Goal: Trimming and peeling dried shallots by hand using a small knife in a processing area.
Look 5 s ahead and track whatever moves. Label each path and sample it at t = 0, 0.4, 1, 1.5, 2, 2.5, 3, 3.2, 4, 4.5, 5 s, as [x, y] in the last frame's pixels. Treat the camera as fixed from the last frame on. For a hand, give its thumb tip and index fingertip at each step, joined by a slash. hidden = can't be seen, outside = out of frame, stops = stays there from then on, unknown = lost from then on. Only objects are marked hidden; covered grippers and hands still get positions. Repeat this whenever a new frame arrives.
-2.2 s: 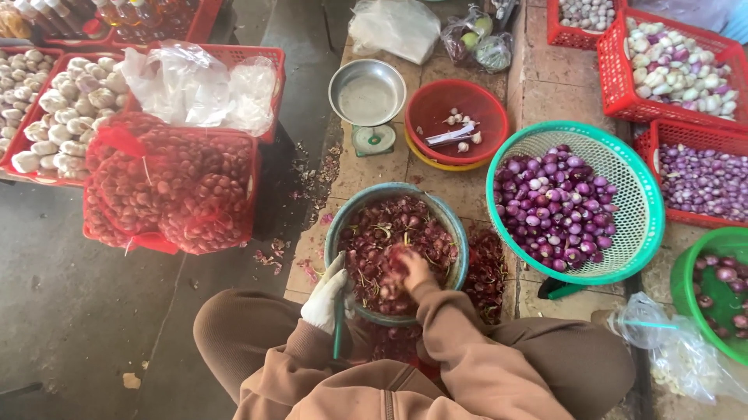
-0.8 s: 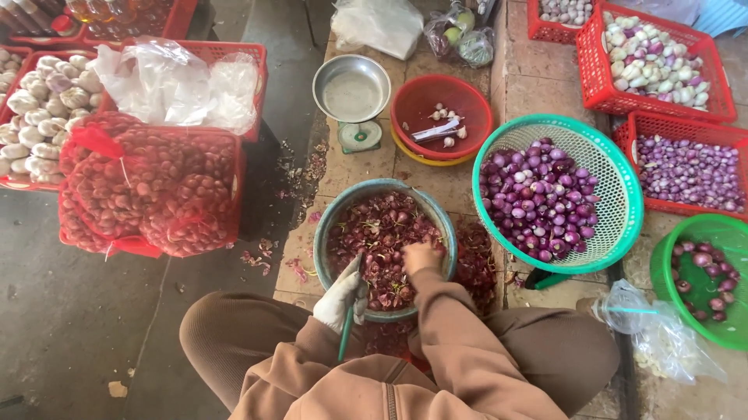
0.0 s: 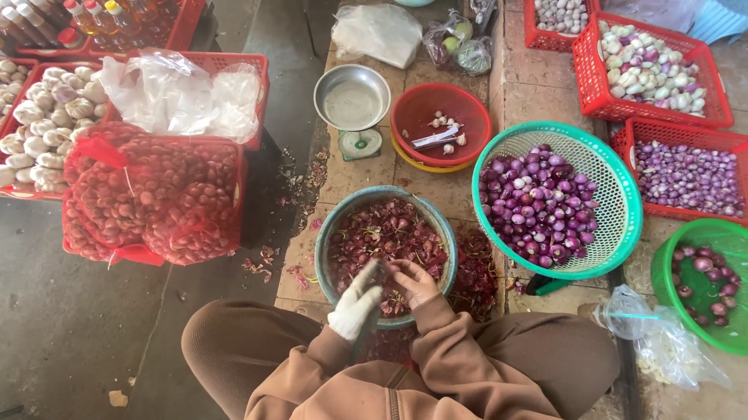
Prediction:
small purple shallot: [390, 272] [393, 272] [389, 272] [392, 272] [390, 275] [382, 286] [392, 274] stops
left hand: [379, 290]/[373, 257] [390, 303]/[388, 265] [383, 287]/[385, 271] [375, 296]/[373, 258] [381, 302]/[382, 266] [365, 273]/[368, 275] [382, 307]/[383, 266] [387, 312]/[387, 270] [383, 301]/[384, 270] [381, 309]/[385, 271] [379, 302]/[381, 270]

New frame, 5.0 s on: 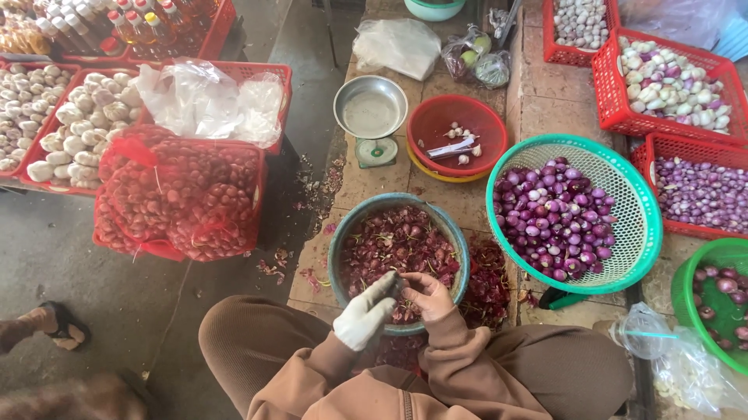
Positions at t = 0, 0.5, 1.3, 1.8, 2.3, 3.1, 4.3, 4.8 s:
small knife with green handle: [383, 315] [368, 324] [367, 321] [380, 324] [380, 322] [378, 324] [368, 324] [389, 311]

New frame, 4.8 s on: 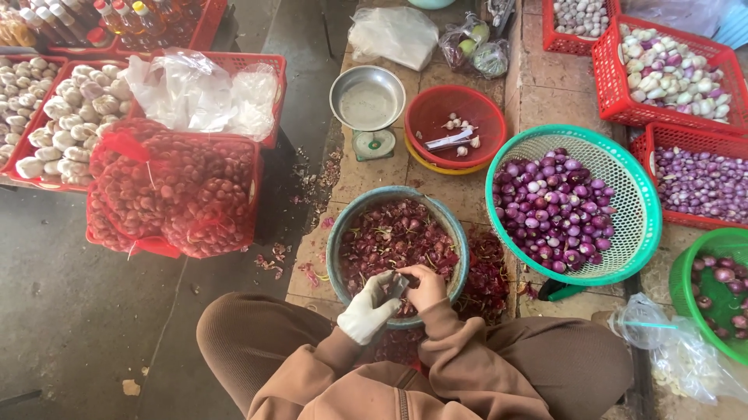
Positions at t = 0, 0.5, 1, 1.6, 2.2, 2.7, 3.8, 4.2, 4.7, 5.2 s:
small knife with green handle: [386, 306] [371, 309] [368, 315] [379, 313] [366, 316] [369, 317] [374, 313] [385, 312] [385, 313] [376, 317]
left hand: [398, 303]/[393, 274] [374, 277]/[377, 275] [358, 269]/[354, 267] [389, 300]/[390, 270] [376, 291]/[383, 269] [376, 291]/[379, 267] [380, 291]/[378, 263] [397, 309]/[394, 266] [396, 303]/[393, 269] [384, 294]/[388, 266]
right hand: [400, 287]/[397, 272] [391, 279]/[392, 265] [406, 273]/[403, 263] [402, 277]/[400, 270] [399, 281]/[391, 266] [403, 283]/[399, 265] [408, 275]/[401, 262] [404, 278]/[402, 267] stops

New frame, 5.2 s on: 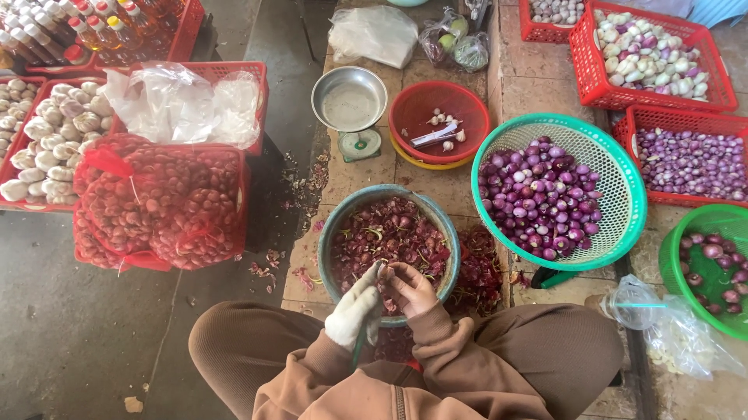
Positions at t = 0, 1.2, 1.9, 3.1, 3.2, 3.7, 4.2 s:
small knife with green handle: [366, 316] [381, 308] [377, 309] [381, 305] [382, 305] [366, 314] [374, 312]
left hand: [373, 293]/[376, 265] [387, 303]/[386, 274] [387, 305]/[386, 270] [389, 305]/[385, 266] [390, 302]/[383, 267] [369, 286]/[380, 270] [386, 304]/[386, 266]
right hand: [394, 279]/[391, 266] [394, 284]/[397, 269] [396, 285]/[403, 257] [397, 284]/[413, 257] [396, 283]/[413, 258] [395, 277]/[392, 266] [395, 282]/[398, 272]

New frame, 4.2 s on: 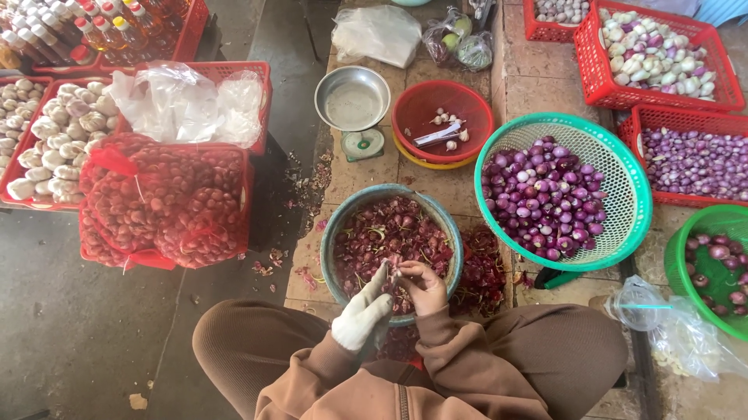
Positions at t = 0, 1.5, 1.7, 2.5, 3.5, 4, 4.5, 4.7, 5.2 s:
small knife with green handle: [378, 313] [359, 314] [357, 313] [378, 310] [381, 314] [359, 314] [379, 316] [368, 319] [370, 317]
small purple shallot: [395, 271] [471, 220] hidden hidden hidden hidden hidden hidden hidden
left hand: [390, 305]/[389, 267] [365, 288]/[356, 265] [368, 295]/[356, 262] [390, 303]/[385, 272] [389, 300]/[385, 273] [375, 285]/[364, 263] [391, 301]/[388, 272] [374, 289]/[382, 275] [376, 293]/[378, 268]
right hand: [398, 283]/[401, 272] [470, 235]/[467, 228] [414, 255]/[412, 253] [394, 288]/[391, 273] [395, 279]/[398, 275] [387, 283]/[384, 264] [397, 281]/[393, 272] [388, 289]/[387, 277] [395, 281]/[391, 268]

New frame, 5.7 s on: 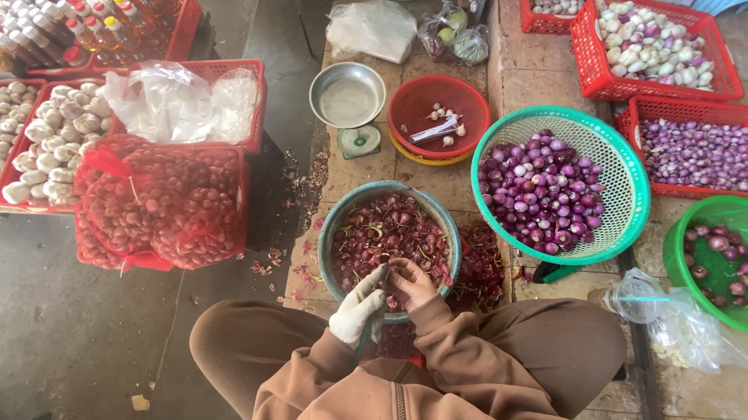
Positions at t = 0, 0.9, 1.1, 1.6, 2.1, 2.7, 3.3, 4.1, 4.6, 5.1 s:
small knife with green handle: [372, 315] [366, 317] [366, 314] [373, 315] [363, 316] [354, 310] [326, 316] [336, 313] [367, 307] [372, 306]
left hand: [378, 294]/[382, 267] [374, 292]/[377, 265] [369, 288]/[369, 262] [380, 289]/[379, 262] [370, 283]/[365, 261] [358, 280]/[352, 258] [324, 282]/[318, 261] [339, 282]/[331, 261] [377, 301]/[375, 261] [380, 298]/[377, 266]
right hand: [394, 274]/[393, 261] [391, 277]/[397, 263] [394, 273]/[394, 259] [397, 272]/[400, 257] [421, 255]/[421, 245] [408, 256]/[416, 236] [348, 284]/[343, 265] [367, 270]/[364, 260] [387, 272]/[385, 256] [386, 276]/[386, 260]

